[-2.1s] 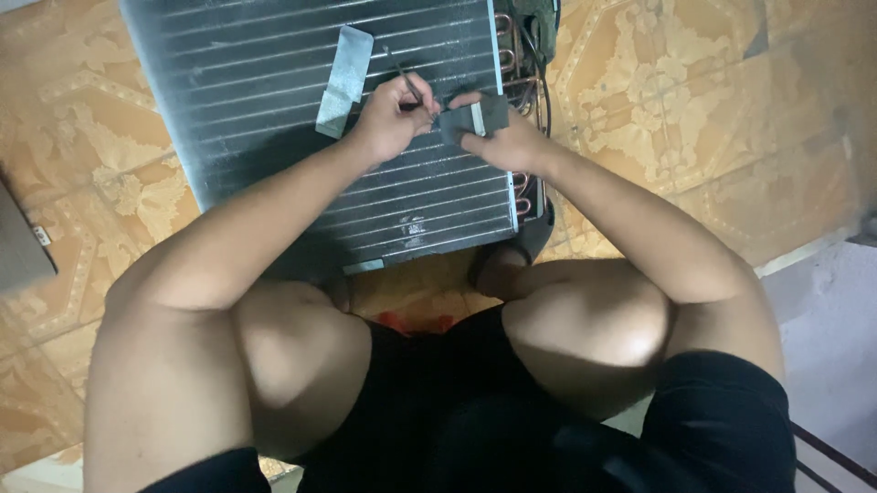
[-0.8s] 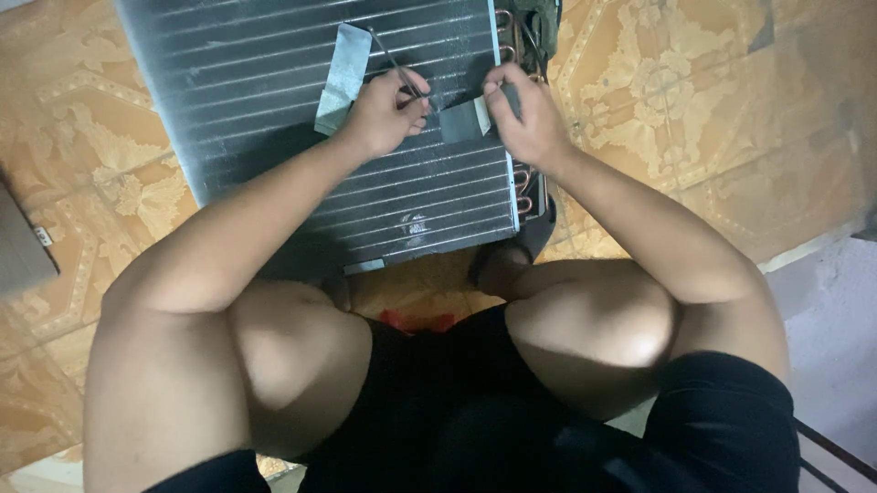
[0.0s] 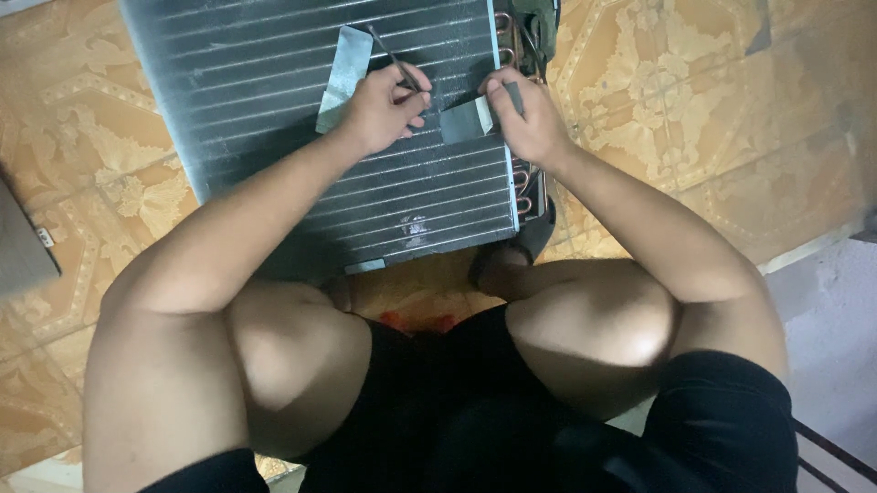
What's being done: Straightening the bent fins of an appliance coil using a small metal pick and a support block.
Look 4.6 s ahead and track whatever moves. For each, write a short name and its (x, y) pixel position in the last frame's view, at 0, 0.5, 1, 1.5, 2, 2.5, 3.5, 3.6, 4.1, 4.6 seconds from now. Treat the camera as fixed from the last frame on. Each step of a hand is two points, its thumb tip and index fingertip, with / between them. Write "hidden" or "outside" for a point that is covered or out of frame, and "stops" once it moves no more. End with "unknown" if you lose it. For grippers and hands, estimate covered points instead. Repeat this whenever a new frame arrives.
thin metal pick: (400, 67) (408, 52) (394, 53) (396, 66) (397, 63) (403, 80) (387, 81) stops
left hand: (423, 98)/(426, 85) (427, 87)/(417, 104) (411, 89)/(417, 97) (419, 95)/(423, 86) (416, 87)/(424, 81) (417, 81)/(420, 80) (407, 82)/(423, 77) (403, 87)/(413, 78) (398, 94)/(419, 86) (398, 95)/(414, 87)
right hand: (494, 86)/(484, 97) (484, 85)/(478, 98) (494, 99)/(490, 96) (479, 115)/(472, 94) (477, 130)/(464, 101) (472, 130)/(461, 112) (476, 123)/(458, 98) (475, 119)/(459, 85) (470, 111)/(460, 76) (474, 113)/(466, 75)

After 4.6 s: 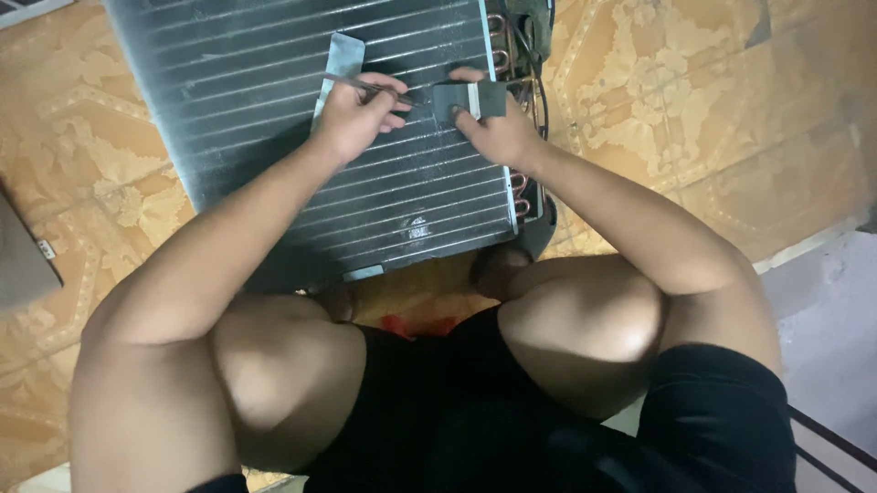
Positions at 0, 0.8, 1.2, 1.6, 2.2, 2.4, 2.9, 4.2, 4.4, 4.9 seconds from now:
thin metal pick: (371, 89) (381, 95) (385, 94) (391, 92) (390, 92) (390, 93) (387, 99) (399, 113) stops
left hand: (387, 99)/(403, 89) (399, 108)/(411, 106) (402, 108)/(413, 104) (411, 111)/(422, 105) (407, 100)/(414, 96) (408, 104)/(420, 101) (411, 108)/(420, 103) (418, 124)/(427, 122) stops
right hand: (464, 114)/(454, 76) (464, 121)/(450, 88) (463, 121)/(450, 89) (465, 121)/(450, 90) (466, 120)/(448, 93) (467, 122)/(450, 91) (466, 119)/(450, 89) (461, 127)/(447, 100) stops

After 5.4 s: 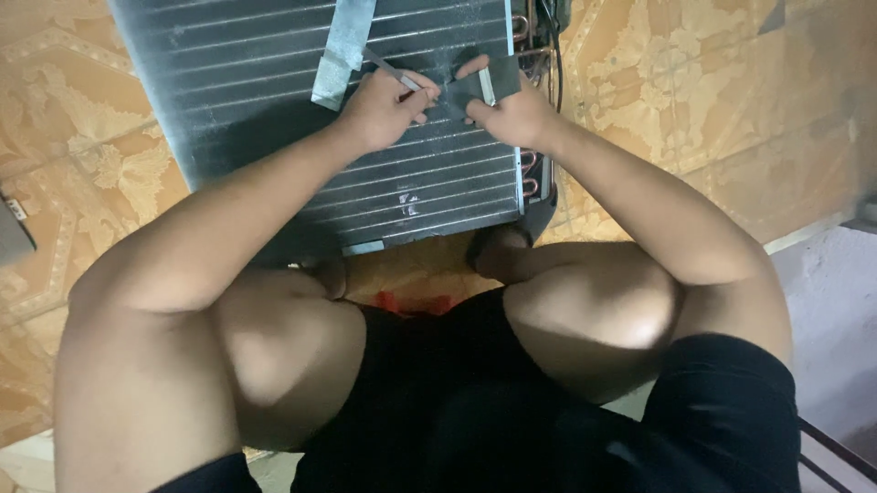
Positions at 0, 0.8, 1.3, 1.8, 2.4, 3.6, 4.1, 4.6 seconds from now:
thin metal pick: (401, 78) (401, 70) (402, 72) (400, 68) (398, 69) (375, 52) (389, 57) (389, 67)
gray support block with pale stripe: (484, 86) (485, 87) (483, 86) (484, 87) (485, 87) (497, 72) (490, 77) (483, 79)
left hand: (427, 96)/(434, 92) (425, 82)/(432, 78) (424, 89)/(435, 84) (421, 84)/(433, 81) (422, 81)/(431, 78) (413, 65)/(418, 66) (423, 75)/(424, 75) (420, 84)/(432, 72)
right hand: (476, 106)/(462, 77) (476, 106)/(461, 79) (478, 107)/(462, 79) (480, 108)/(460, 79) (479, 109)/(462, 78) (491, 88)/(474, 51) (481, 91)/(467, 54) (481, 94)/(466, 56)

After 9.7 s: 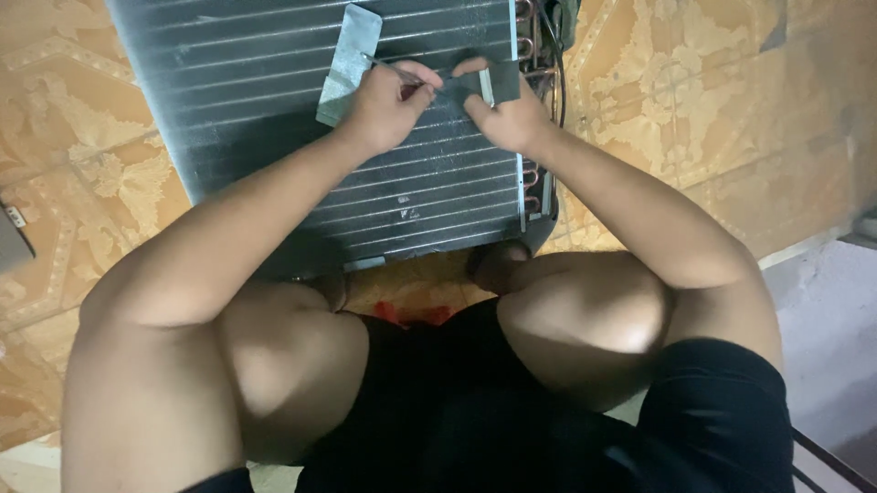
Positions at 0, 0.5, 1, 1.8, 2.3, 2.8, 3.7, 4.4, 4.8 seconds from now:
left hand: (424, 93)/(437, 88) (426, 102)/(438, 100) (427, 99)/(439, 93) (428, 101)/(442, 99) (429, 100)/(439, 96) (429, 107)/(443, 106) stops

